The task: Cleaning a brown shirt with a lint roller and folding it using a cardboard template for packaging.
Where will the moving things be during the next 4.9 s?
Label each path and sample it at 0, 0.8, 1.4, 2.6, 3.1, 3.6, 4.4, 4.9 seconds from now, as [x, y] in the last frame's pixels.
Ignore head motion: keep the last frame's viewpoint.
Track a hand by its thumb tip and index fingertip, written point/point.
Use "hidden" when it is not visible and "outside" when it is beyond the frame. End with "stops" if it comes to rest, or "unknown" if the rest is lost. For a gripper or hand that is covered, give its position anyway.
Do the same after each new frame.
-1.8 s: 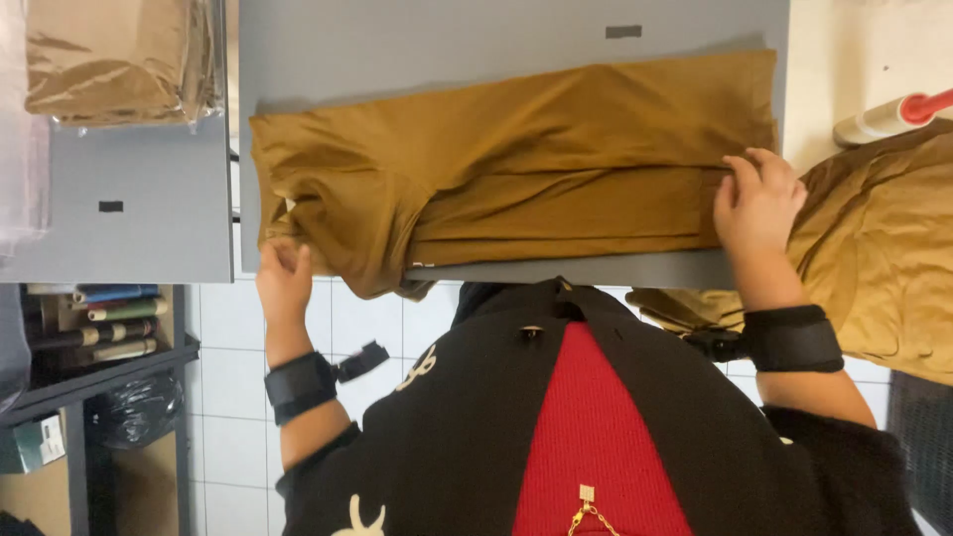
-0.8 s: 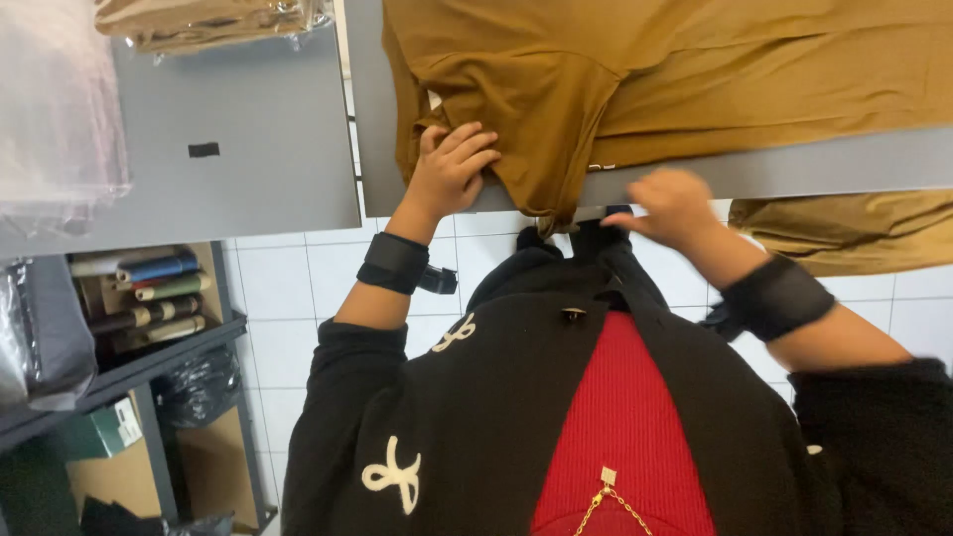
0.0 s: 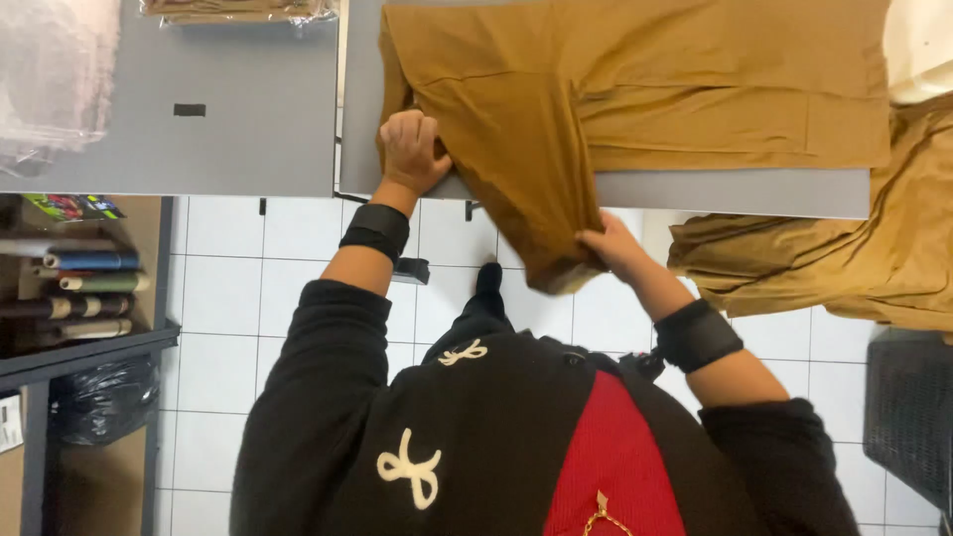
brown long-sleeved shirt: [610, 92] [611, 108] [621, 102] [654, 62] [659, 63] [655, 74] [606, 91] [602, 87]
left hand: [451, 147]/[433, 122] [440, 140]/[459, 125] [444, 146]/[461, 125] [446, 131]/[432, 84] [444, 136]/[443, 91] [409, 109]/[392, 86] [339, 195]/[330, 182] [349, 185]/[336, 192]
right hand: [580, 231]/[576, 207] [648, 349]/[645, 328] [767, 308]/[771, 289] [944, 26]/outside [877, 72]/[880, 64] [826, 121]/[856, 85] [794, 124]/[820, 90] [788, 126]/[813, 92]

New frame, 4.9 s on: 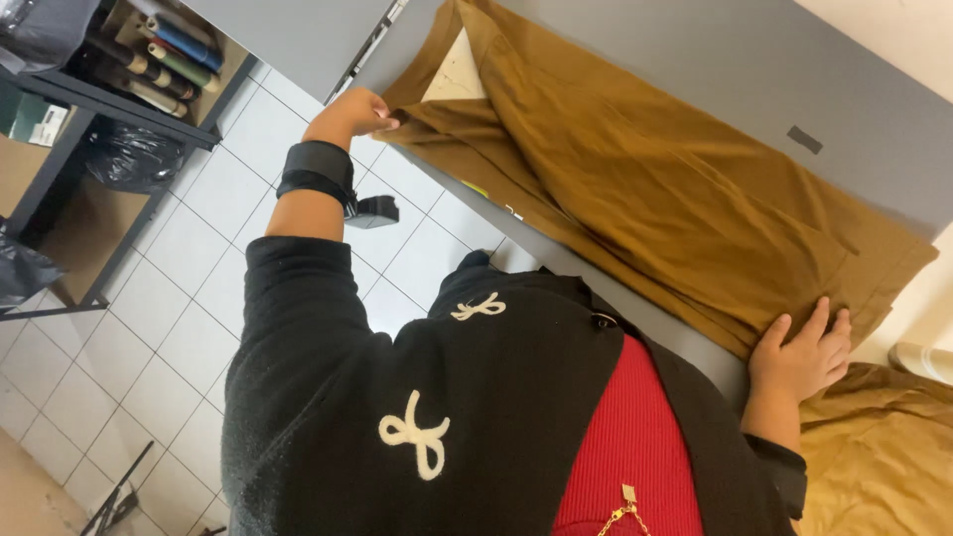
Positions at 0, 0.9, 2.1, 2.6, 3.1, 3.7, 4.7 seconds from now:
brown long-sleeved shirt: [648, 186] [656, 178] [656, 178] [656, 178] [682, 178] [649, 186] [715, 235]
white cardboard folding template: [457, 74] [458, 65] outside outside outside stops
left hand: [397, 126]/[384, 124] [449, 71]/[428, 59] outside outside [442, 99]/[438, 42] [493, 128]/[478, 75] [488, 147]/[487, 96]

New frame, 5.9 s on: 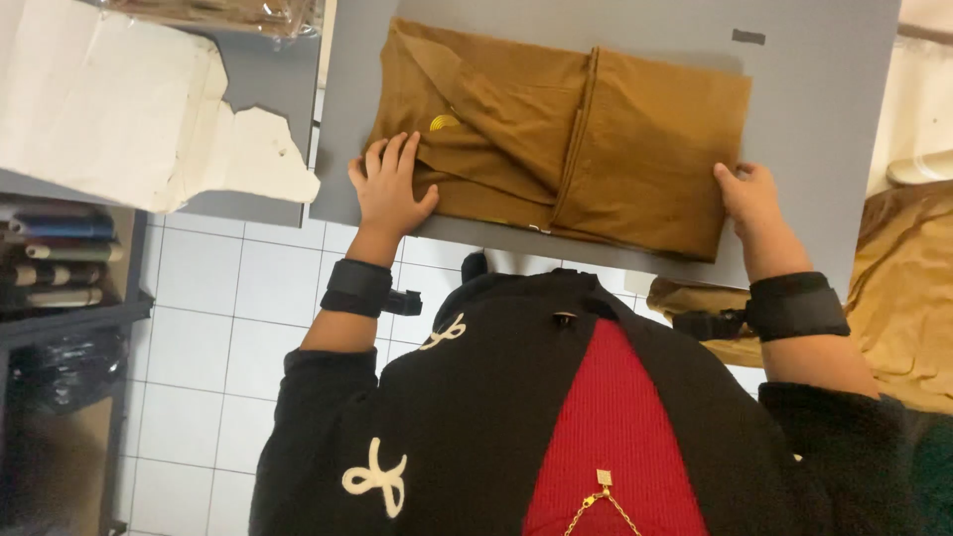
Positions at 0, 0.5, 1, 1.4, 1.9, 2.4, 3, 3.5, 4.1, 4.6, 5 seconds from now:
brown long-sleeved shirt: [566, 144] [674, 105] [546, 127] [510, 140] [548, 162] [548, 162] [587, 130] [589, 114] [587, 124] [579, 115] [570, 104]
left hand: [434, 190]/[414, 134] [467, 217]/[481, 182] [473, 218]/[485, 185] [469, 226]/[463, 181] [453, 197]/[435, 157] [458, 142]/[439, 148] [494, 43]/[483, 41] [499, 162]/[478, 144] [494, 171]/[481, 160] [479, 174]/[469, 143] [323, 236]/[300, 213]
right hand: [719, 166]/[739, 167] [834, 28]/[850, 1] [508, 175]/[508, 132] [509, 212]/[504, 166] [547, 300]/[537, 248] [563, 245]/[546, 227] [684, 87]/[723, 74] [644, 187]/[658, 186] [647, 198]/[666, 189] [583, 220]/[587, 172] [582, 188]/[572, 152]

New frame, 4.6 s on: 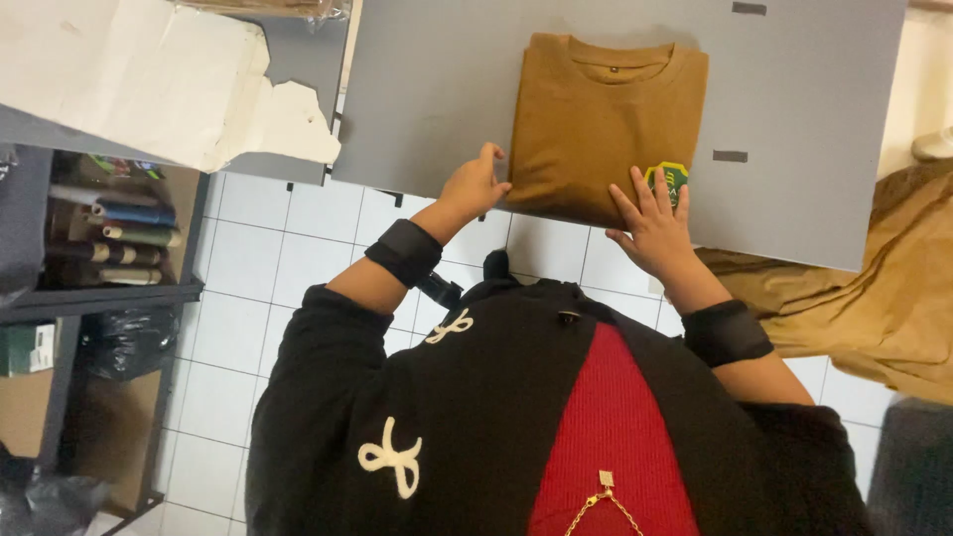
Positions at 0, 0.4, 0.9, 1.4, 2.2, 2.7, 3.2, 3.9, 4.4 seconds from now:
brown long-sleeved shirt: [606, 131] [598, 120] [594, 90] [609, 115] [609, 115] [648, 102] [626, 108] [627, 126] [614, 164]
clear plastic bag: hidden hidden hidden outside outside outside [347, 79] [391, 95] [390, 81]
left hand: [506, 186]/[498, 156] [355, 239]/[336, 217] [167, 243]/[144, 234] outside outside unknown
right hand: [607, 234]/[613, 187] [608, 203]/[599, 167] [540, 215]/[533, 177] [633, 214]/[647, 178] [611, 215]/[624, 196] [614, 190]/[642, 165] [582, 201]/[608, 166] [597, 214]/[618, 186] [578, 273]/[598, 235]

